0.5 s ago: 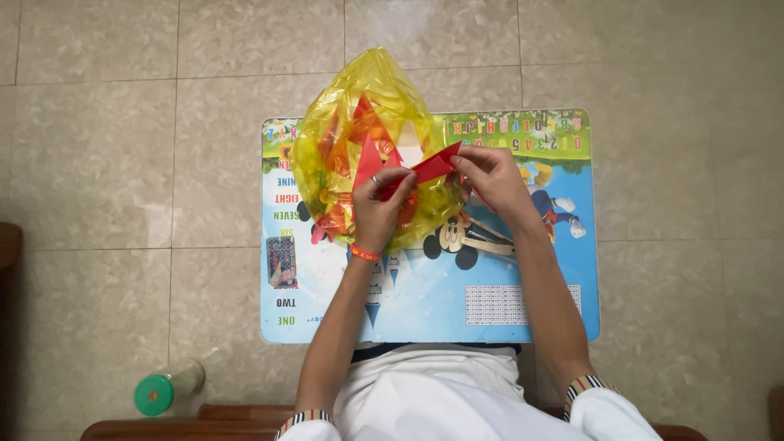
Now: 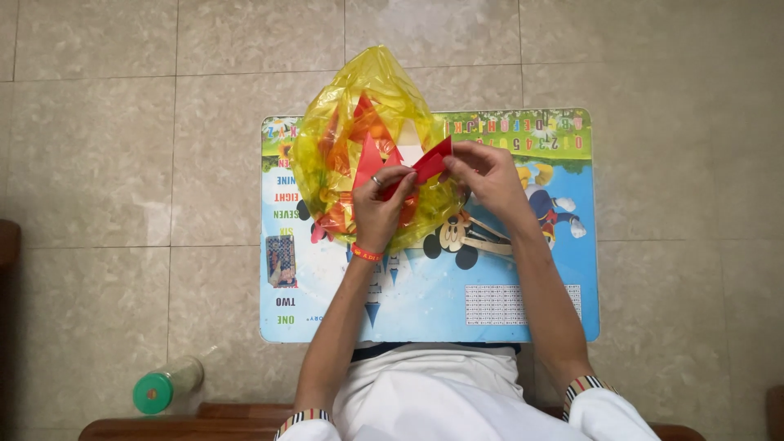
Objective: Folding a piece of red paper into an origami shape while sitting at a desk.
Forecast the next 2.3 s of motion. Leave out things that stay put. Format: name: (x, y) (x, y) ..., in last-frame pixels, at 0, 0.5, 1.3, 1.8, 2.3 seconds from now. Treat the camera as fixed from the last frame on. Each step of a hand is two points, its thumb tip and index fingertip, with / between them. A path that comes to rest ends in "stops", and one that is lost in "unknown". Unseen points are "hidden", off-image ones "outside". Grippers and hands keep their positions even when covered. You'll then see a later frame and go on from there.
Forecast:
left hand: (412, 178)/(412, 170) (408, 176)/(410, 168) (400, 171)/(408, 162) (403, 175)/(413, 173) (410, 182)/(421, 185)

